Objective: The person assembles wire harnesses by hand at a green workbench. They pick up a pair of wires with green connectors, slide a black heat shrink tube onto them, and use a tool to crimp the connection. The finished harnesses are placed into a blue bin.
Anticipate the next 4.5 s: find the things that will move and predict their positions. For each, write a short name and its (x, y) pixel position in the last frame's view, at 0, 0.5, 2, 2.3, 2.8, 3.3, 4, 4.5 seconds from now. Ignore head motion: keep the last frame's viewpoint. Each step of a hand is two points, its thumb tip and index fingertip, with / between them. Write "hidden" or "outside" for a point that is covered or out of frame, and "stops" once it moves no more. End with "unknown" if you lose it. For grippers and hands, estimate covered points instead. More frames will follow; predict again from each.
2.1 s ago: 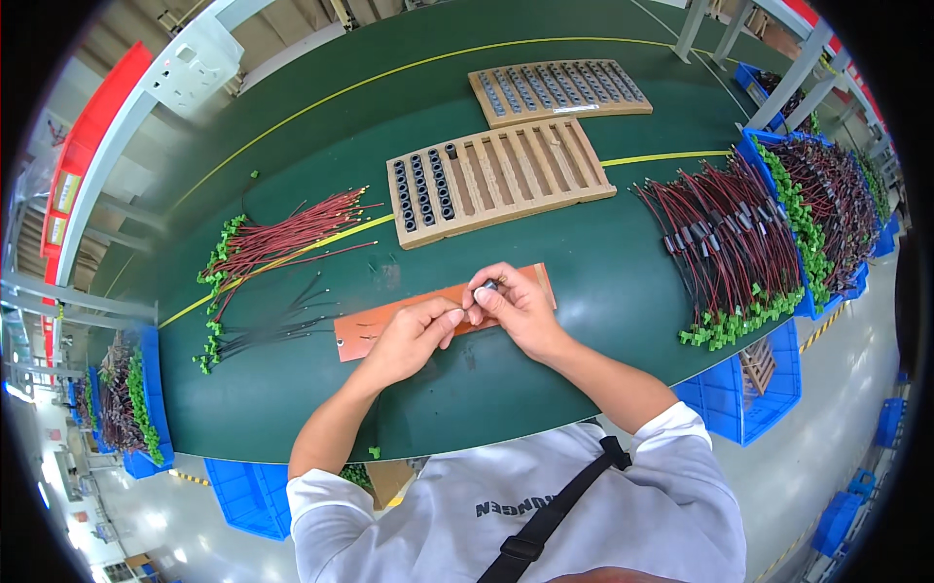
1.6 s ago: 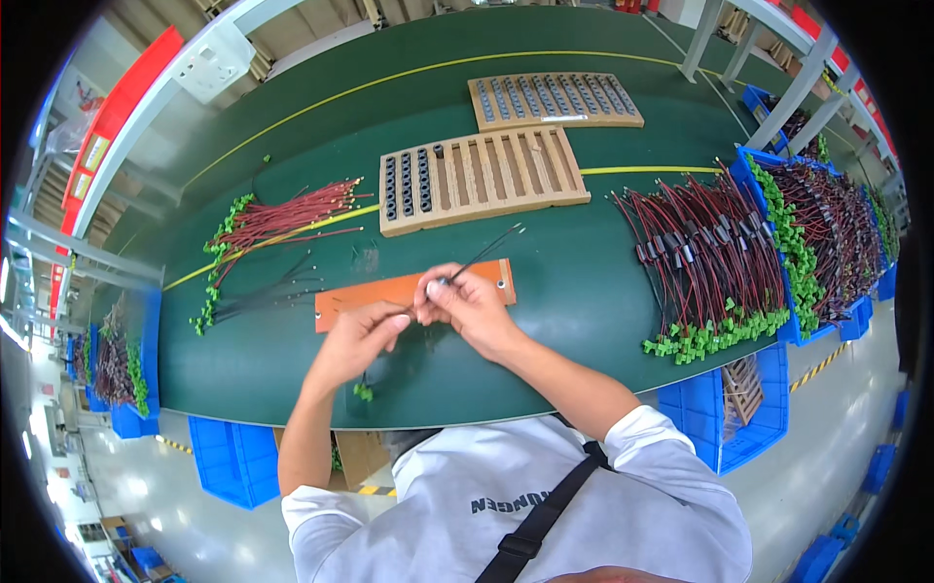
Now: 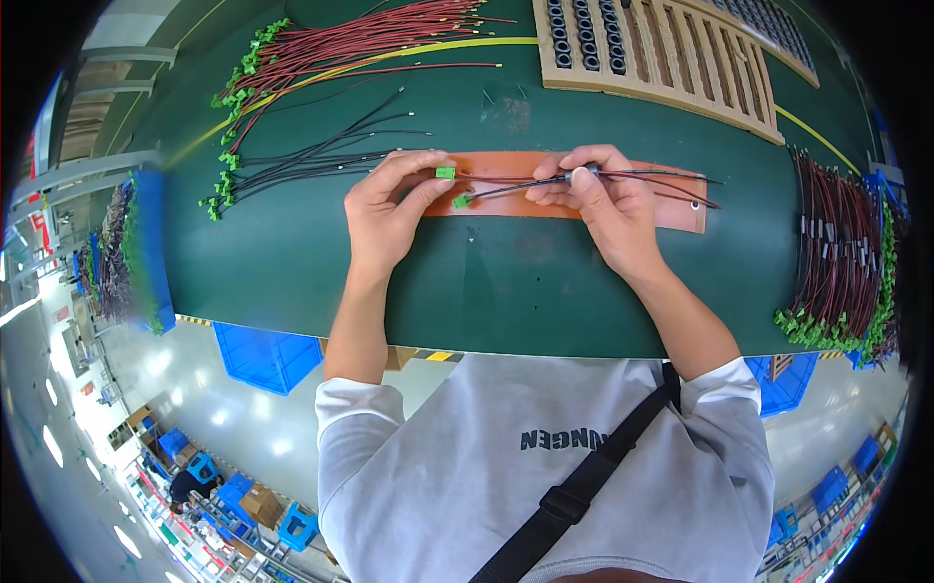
black cylindrical sleeve: (581, 173) (579, 176) (580, 176) (580, 178) (581, 178) (577, 177) (556, 185) (542, 190)
red and black wire pair with green connectors: (569, 176) (570, 180) (583, 177) (588, 178) (587, 178) (584, 176) (561, 175) (510, 160)
left hand: (441, 182)/(445, 159) (448, 180)/(453, 160) (459, 207)/(451, 183) (456, 208)/(449, 178) (447, 197)/(444, 171) (451, 195)/(453, 172) (511, 228)/(545, 204) (427, 144)/(439, 112)
right hand: (578, 174)/(561, 162) (570, 180)/(555, 165) (569, 180)/(557, 166) (571, 180)/(558, 166) (571, 179)/(558, 167) (571, 176)/(560, 167) (526, 201)/(521, 180) (526, 196)/(528, 186)

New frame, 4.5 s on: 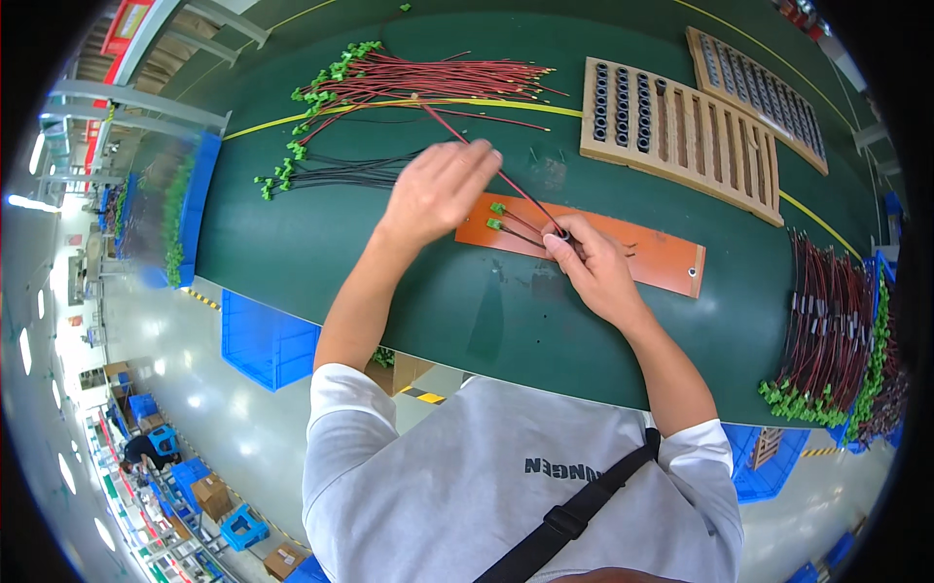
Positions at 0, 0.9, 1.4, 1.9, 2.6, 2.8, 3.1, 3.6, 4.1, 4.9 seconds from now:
red and black wire pair with green connectors: (540, 208) (544, 170) (542, 173) (550, 182) (548, 223) (570, 234) (618, 244) (590, 247) stops
left hand: (476, 180)/(492, 155) (517, 228)/(515, 218) (516, 224)/(514, 216) (520, 239)/(515, 230) (566, 246)/(569, 217) (578, 245)/(584, 223) (605, 240)/(606, 245) stops
right hand: (548, 241)/(550, 235) (567, 219)/(563, 227) (569, 216)/(563, 224) (572, 213)/(565, 221) (583, 236)/(580, 225) (633, 231)/(627, 222) (654, 243)/(646, 236) (646, 236)/(638, 239) (644, 237)/(637, 239) (633, 239)/(628, 252)

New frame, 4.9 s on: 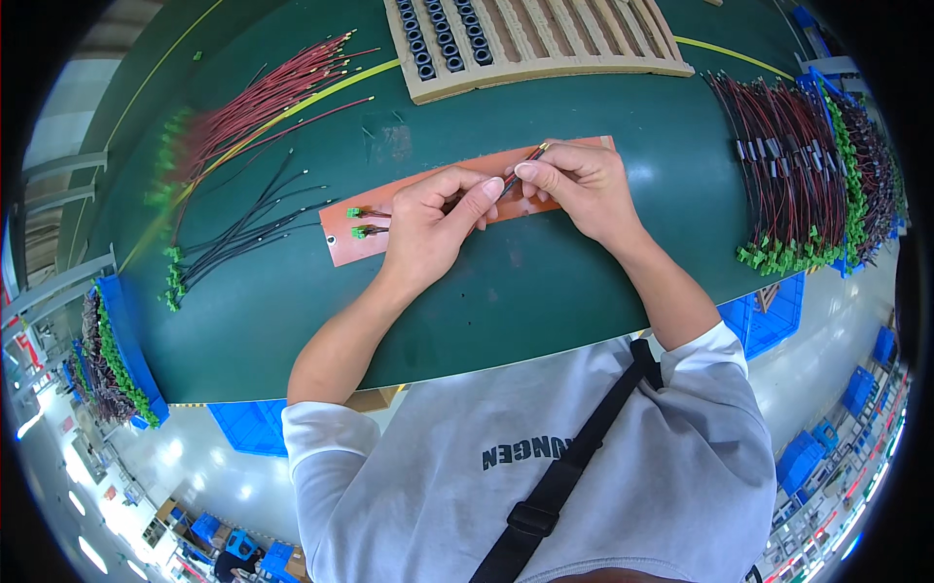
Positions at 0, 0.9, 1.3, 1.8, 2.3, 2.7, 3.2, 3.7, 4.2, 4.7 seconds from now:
black cylindrical sleeve: hidden (466, 201) (468, 197) (488, 186) (500, 183) hidden hidden hidden (488, 191) (490, 200)
red and black wire pair with green connectors: (470, 203) (466, 201) (468, 197) (488, 186) (501, 183) (534, 174) (567, 163) (530, 175) (494, 192) (491, 200)
left hand: (493, 188)/(498, 192) (449, 213)/(445, 204) (462, 213)/(456, 205) (483, 195)/(477, 185) (498, 193)/(486, 160) (553, 168)/(549, 165) (567, 166)/(554, 175) (561, 150)/(548, 159) (493, 204)/(504, 174) (495, 213)/(501, 188)
right hand: (518, 169)/(521, 183) (539, 168)/(551, 175) (546, 171)/(561, 175) (550, 175)/(563, 177) (581, 162)/(594, 174) (579, 163)/(592, 175) (583, 143)/(596, 160) (581, 141)/(597, 160) (591, 175)/(619, 177) (581, 133)/(595, 155)

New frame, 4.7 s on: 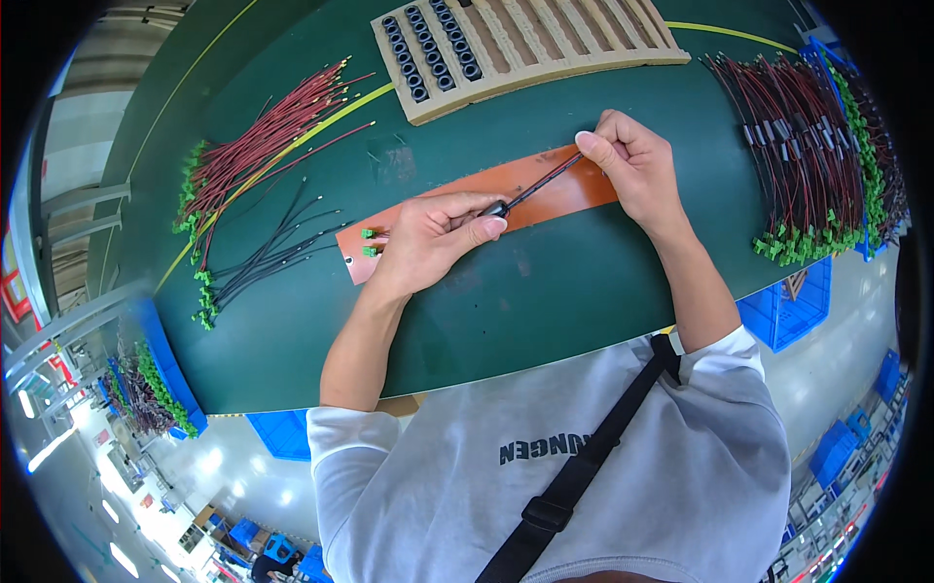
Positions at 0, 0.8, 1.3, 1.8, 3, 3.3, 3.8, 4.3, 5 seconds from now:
black cylindrical sleeve: (495, 211) (480, 195) (494, 217) (496, 217) (487, 218) (492, 212) (492, 213) (483, 205) (574, 235)
red and black wire pair with green connectors: (495, 211) (483, 194) (497, 215) (500, 214) (493, 214) (500, 209) (497, 210) (492, 204) (565, 231)
left hand: (500, 223)/(505, 198) (491, 211)/(492, 187) (507, 228)/(504, 202) (508, 223)/(507, 192) (490, 229)/(496, 200) (492, 225)/(496, 199) (491, 222)/(497, 198) (483, 218)/(484, 191) (517, 259)/(513, 196)
right hand: (577, 136)/(595, 156) (566, 155)/(567, 194) (573, 141)/(549, 164) (584, 136)/(552, 158) (584, 138)/(555, 161) (588, 139)/(558, 163) (588, 138)/(558, 160) (590, 138)/(557, 154) (599, 258)/(586, 229)

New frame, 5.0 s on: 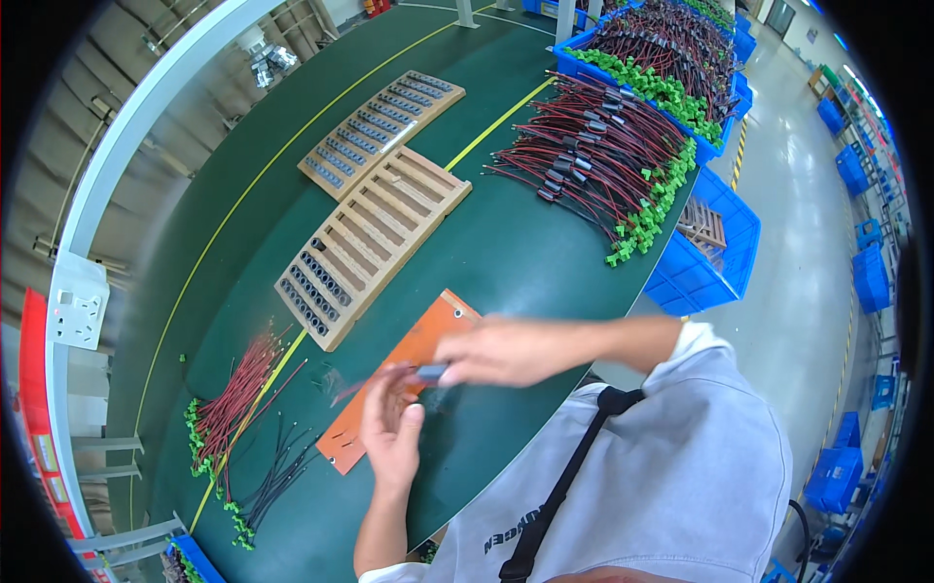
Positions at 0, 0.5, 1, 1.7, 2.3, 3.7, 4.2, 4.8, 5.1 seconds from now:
black cylindrical sleeve: (430, 373) (615, 87) hidden hidden hidden hidden hidden hidden hidden
red and black wire pair with green connectors: (423, 375) (615, 87) hidden hidden hidden hidden hidden hidden hidden
black cylindrical sleeve: (318, 243) (318, 243) (318, 243) (318, 243) (320, 232) (318, 217) (391, 328) stops
red and black wire pair with green connectors: hidden hidden hidden hidden hidden (175, 501) (395, 415) (368, 416) (373, 416)
left hand: (420, 408)/(396, 371) (458, 412)/(458, 400) (463, 413)/(461, 402) (413, 431)/(409, 422) (252, 447)/(252, 437) (178, 500)/(182, 493) (399, 408)/(395, 415) (379, 401)/(378, 398) (386, 402)/(385, 399)
right hand: (449, 377)/(441, 364) (622, 94)/(619, 81) (625, 91)/(622, 81) (325, 235)/(319, 232) (326, 221)/(324, 215) (325, 204)/(324, 197) (405, 288)/(392, 310) (414, 291)/(404, 303) (412, 299)/(402, 308)

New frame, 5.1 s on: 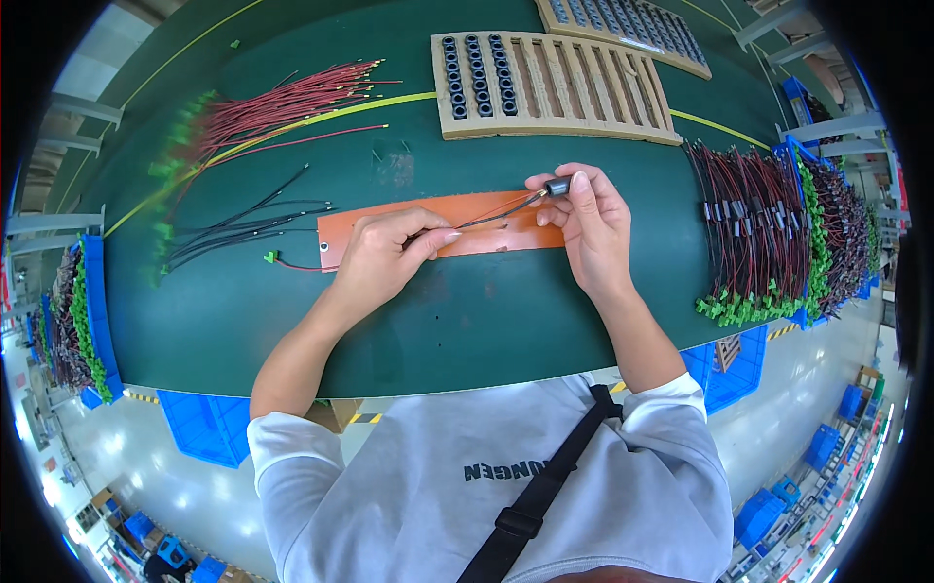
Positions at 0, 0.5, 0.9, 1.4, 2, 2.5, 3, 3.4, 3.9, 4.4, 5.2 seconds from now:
black cylindrical sleeve: (558, 187) (507, 226) (512, 224) (416, 237) (416, 225) (413, 223) (410, 226) (411, 226) (407, 231) (403, 235) (413, 237)
red and black wire pair with green connectors: (419, 236) (447, 251) (479, 240) (470, 227) (457, 216) (477, 215) (482, 217) (472, 213) (469, 208) (337, 193) (352, 197)
left hand: (448, 235)/(446, 230) (467, 256)/(468, 245) (438, 262)/(440, 252) (377, 259)/(381, 234) (341, 238)/(336, 204) (347, 235)/(334, 185) (354, 256)/(349, 241) (359, 252)/(355, 234) (360, 245)/(354, 209) (338, 223)/(359, 184) (261, 229)/(264, 214)
right hand: (581, 175)/(555, 171) (535, 207)/(503, 199) (528, 215)/(498, 204) (431, 228)/(404, 220) (430, 218)/(408, 210) (425, 220)/(407, 211) (421, 223)/(404, 215) (421, 221)/(407, 218) (395, 226)/(389, 231) (384, 243)/(388, 240) (397, 222)/(404, 225)

